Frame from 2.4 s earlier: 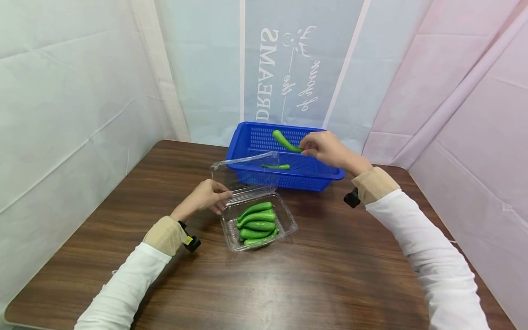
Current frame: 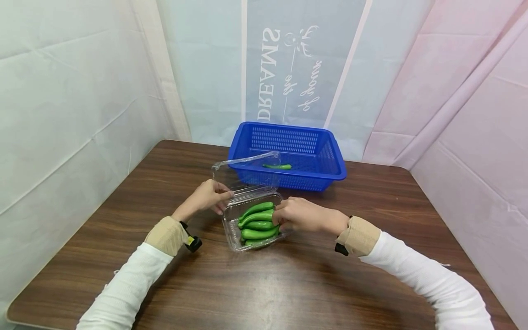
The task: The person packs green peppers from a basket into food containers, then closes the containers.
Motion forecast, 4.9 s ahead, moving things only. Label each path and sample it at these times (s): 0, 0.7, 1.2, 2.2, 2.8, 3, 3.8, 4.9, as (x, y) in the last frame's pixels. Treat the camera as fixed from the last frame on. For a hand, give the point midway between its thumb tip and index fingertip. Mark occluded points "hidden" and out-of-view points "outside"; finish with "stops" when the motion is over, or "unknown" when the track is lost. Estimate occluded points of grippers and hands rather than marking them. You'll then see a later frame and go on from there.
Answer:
right hand: (283, 232) (282, 227) (285, 201) (295, 157) (291, 163) (290, 165) (292, 169) (295, 163)

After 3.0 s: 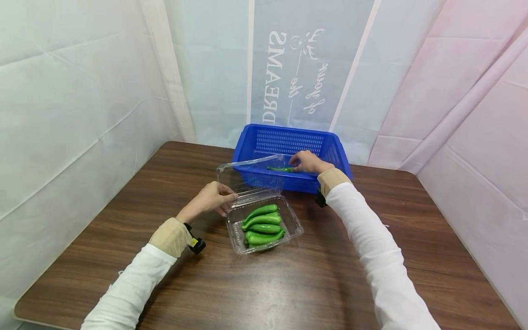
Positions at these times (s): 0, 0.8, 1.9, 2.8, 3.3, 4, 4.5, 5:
pointed green pepper: (282, 170) (283, 169) (288, 163) (292, 149) (295, 147) (285, 177) (269, 218) (267, 229)
right hand: (295, 168) (296, 172) (300, 165) (308, 154) (313, 152) (306, 180) (288, 217) (283, 229)

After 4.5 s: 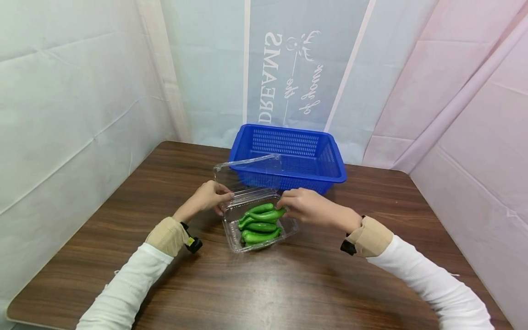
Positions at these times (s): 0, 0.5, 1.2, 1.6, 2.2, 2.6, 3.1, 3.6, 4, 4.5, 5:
pointed green pepper: (266, 216) (263, 227) (270, 226) (270, 226) (270, 226) (270, 226) (270, 226) (270, 226) (270, 226) hidden hidden
clear plastic clamshell container: (256, 210) (256, 210) (256, 210) (260, 210) (262, 209) (264, 211) (268, 214) (269, 214) (270, 212) (274, 210) (269, 211)
left hand: (236, 198) (236, 198) (237, 198) (240, 198) (242, 194) (240, 190) (238, 195) (243, 192) (246, 194) (249, 200) (243, 204)
right hand: (284, 216) (280, 228) (283, 206) (287, 166) (294, 172) (302, 184) (305, 208) (304, 223) (304, 231) (306, 232) (296, 231)

